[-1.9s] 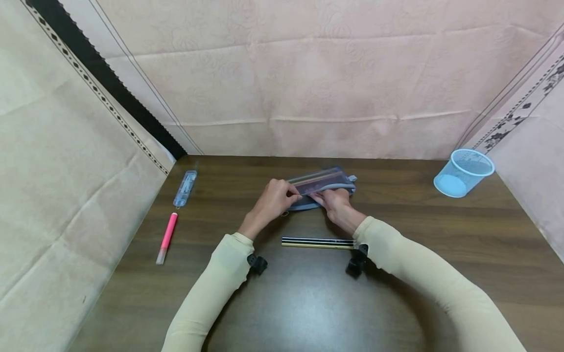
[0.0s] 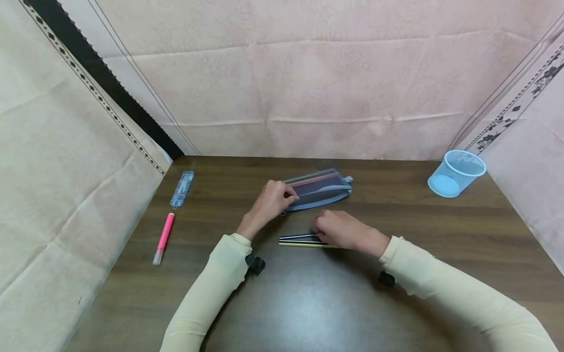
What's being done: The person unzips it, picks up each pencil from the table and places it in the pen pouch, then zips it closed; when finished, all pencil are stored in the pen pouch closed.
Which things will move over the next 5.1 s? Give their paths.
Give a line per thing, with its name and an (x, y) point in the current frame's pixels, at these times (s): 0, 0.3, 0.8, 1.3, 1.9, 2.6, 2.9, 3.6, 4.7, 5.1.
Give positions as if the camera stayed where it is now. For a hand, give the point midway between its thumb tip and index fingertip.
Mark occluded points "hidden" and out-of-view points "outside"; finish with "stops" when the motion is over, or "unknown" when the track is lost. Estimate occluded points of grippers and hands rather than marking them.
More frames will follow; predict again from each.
blue pencil: (316, 236) (315, 233) (316, 228) (314, 213) (321, 188) (320, 202) (318, 203) (315, 197) hidden hidden
right hand: (315, 236) (313, 235) (313, 232) (314, 218) (315, 193) (321, 202) (319, 202) (316, 194) (313, 191) (307, 200)

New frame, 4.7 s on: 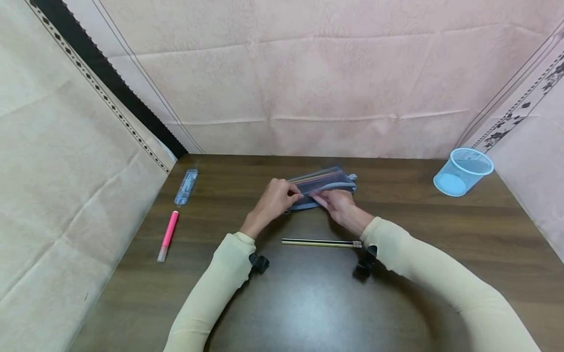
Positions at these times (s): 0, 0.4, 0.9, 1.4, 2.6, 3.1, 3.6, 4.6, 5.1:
black pencil: (321, 241) (321, 241) (321, 241) (321, 241) (320, 232) (316, 215) (319, 204) (319, 204) (318, 197)
right hand: (316, 189) (310, 199) (316, 233) (320, 241) (318, 234) (314, 222) (315, 205) (322, 201) (318, 192)

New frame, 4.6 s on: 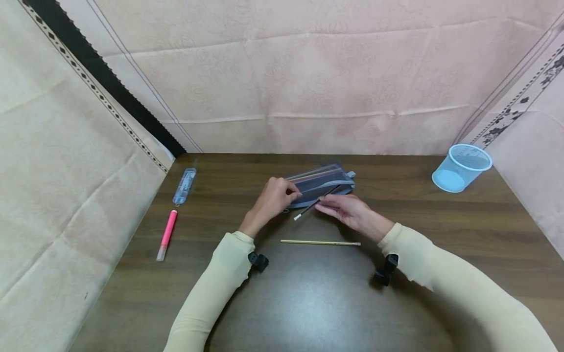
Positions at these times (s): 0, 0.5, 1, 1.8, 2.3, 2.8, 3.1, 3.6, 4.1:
yellow pencil: (320, 242) (320, 242) (320, 242) (320, 242) (318, 244) (318, 244) (313, 239) (312, 210) (311, 218)
right hand: (320, 199) (316, 190) (314, 186) (310, 234) (319, 246) (315, 246) (311, 243) (308, 212) (310, 214)

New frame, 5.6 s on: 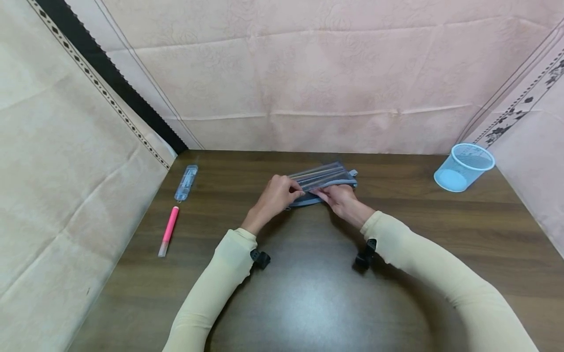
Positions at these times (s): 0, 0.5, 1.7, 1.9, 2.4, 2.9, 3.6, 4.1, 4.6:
blue mesh pen pouch: (321, 181) (320, 183) (317, 184) (317, 184) (317, 182) (316, 183) (317, 189) (317, 199) (314, 201)
yellow pencil: (321, 183) (306, 189) stops
left hand: (302, 193) (298, 193) (283, 199) (283, 200) (283, 197) (281, 202) (280, 209) (278, 204) (270, 212)
right hand: (319, 184) (306, 204) (281, 220) (279, 221) (295, 204) (313, 198) (366, 192) (369, 221) (363, 225)

